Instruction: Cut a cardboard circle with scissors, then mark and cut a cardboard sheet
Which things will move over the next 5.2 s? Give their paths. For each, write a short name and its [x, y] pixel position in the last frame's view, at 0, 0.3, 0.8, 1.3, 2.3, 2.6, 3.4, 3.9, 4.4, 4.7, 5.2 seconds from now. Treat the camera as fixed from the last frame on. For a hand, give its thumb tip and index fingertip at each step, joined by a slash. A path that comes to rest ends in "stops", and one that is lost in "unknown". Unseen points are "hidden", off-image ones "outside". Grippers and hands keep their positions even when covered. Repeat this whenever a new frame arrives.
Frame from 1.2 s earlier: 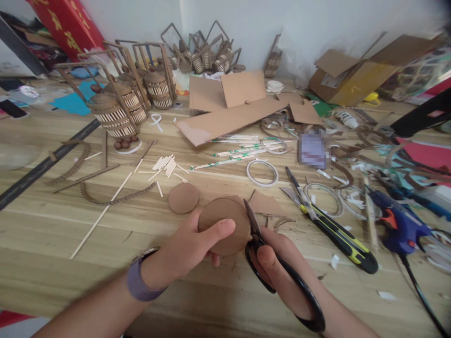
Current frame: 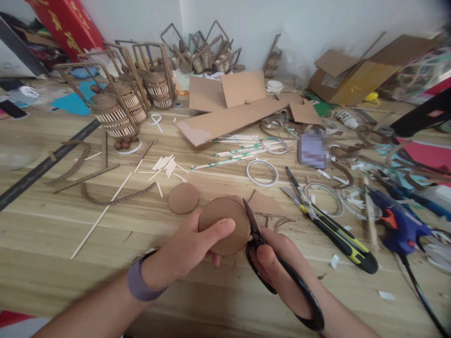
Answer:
left hand: [238, 219]/[229, 224] [238, 219]/[228, 222] [239, 219]/[228, 223] [241, 221]/[225, 221] [240, 220]/[228, 223] [243, 222]/[236, 244] [243, 222]/[238, 216] [244, 222]/[238, 216] [244, 223]/[241, 217] [245, 223]/[241, 215] [245, 224]/[240, 221]
right hand: [263, 251]/[225, 238] [261, 253]/[235, 254] [262, 253]/[223, 237] [272, 261]/[229, 231] [261, 256]/[229, 238] [266, 260]/[230, 246] [268, 256]/[227, 228] [270, 253]/[229, 242] [265, 254]/[231, 256] [264, 255]/[230, 263] [264, 256]/[229, 264]

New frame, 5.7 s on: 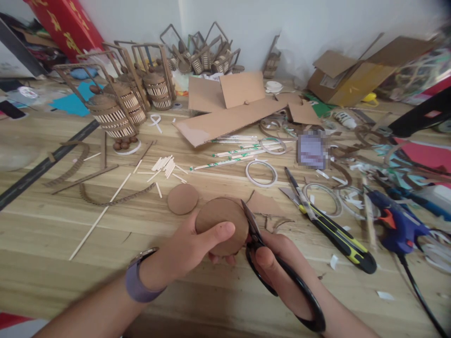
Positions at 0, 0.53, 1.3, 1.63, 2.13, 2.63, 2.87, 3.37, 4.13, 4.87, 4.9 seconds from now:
left hand: [244, 225]/[237, 227] [236, 214]/[229, 220] [239, 220]/[232, 215] [240, 221]/[233, 216] [240, 222]/[232, 216] [238, 220]/[227, 221] [236, 223]/[229, 224] [239, 221]/[231, 220] [239, 224]/[228, 222] [238, 217]/[230, 222] [238, 217]/[230, 223]
right hand: [262, 256]/[228, 262] [262, 254]/[232, 262] [266, 259]/[230, 250] [261, 257]/[231, 256] [262, 261]/[228, 261] [263, 258]/[230, 265] [267, 262]/[233, 255] [279, 269]/[239, 262] [267, 263]/[229, 252] [266, 263]/[227, 224] [266, 262]/[227, 224]

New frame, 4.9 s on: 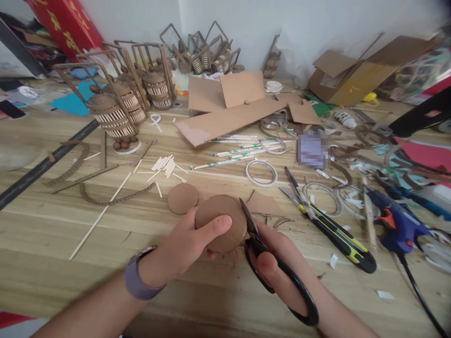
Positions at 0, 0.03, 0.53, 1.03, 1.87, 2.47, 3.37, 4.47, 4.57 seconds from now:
right hand: [265, 262]/[226, 223] [266, 261]/[226, 224] [265, 257]/[233, 248] [273, 262]/[226, 239] [271, 253]/[225, 241] [263, 257]/[225, 241] [265, 258]/[229, 236] [276, 262]/[233, 245] [274, 260]/[234, 245]

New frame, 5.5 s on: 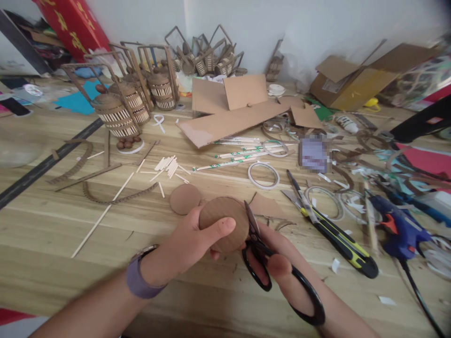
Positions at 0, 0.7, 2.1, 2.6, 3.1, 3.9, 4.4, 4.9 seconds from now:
larger brown cardboard circle: [224, 224] [224, 225] [224, 225] [224, 225] [229, 233] [229, 233] [228, 233] [230, 225]
left hand: [239, 218]/[233, 217] [241, 220]/[232, 219] [238, 218]/[231, 220] [239, 220]/[230, 218] [249, 231]/[235, 227] [250, 233]/[237, 227] [247, 233]/[233, 227] [246, 221]/[238, 223]

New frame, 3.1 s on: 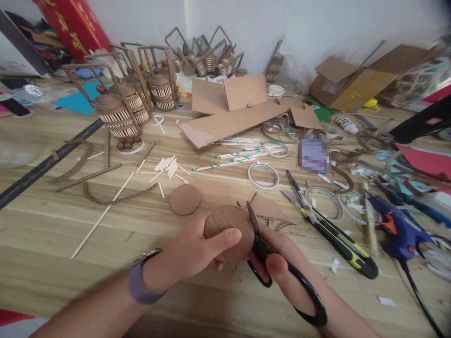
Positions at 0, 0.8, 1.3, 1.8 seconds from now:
left hand: [249, 231]/[235, 228] [249, 233]/[236, 228] [247, 234]/[233, 227] [245, 221]/[238, 224]
right hand: [278, 266]/[249, 262] [279, 265]/[245, 263] [280, 263]/[248, 266] [274, 257]/[228, 235]

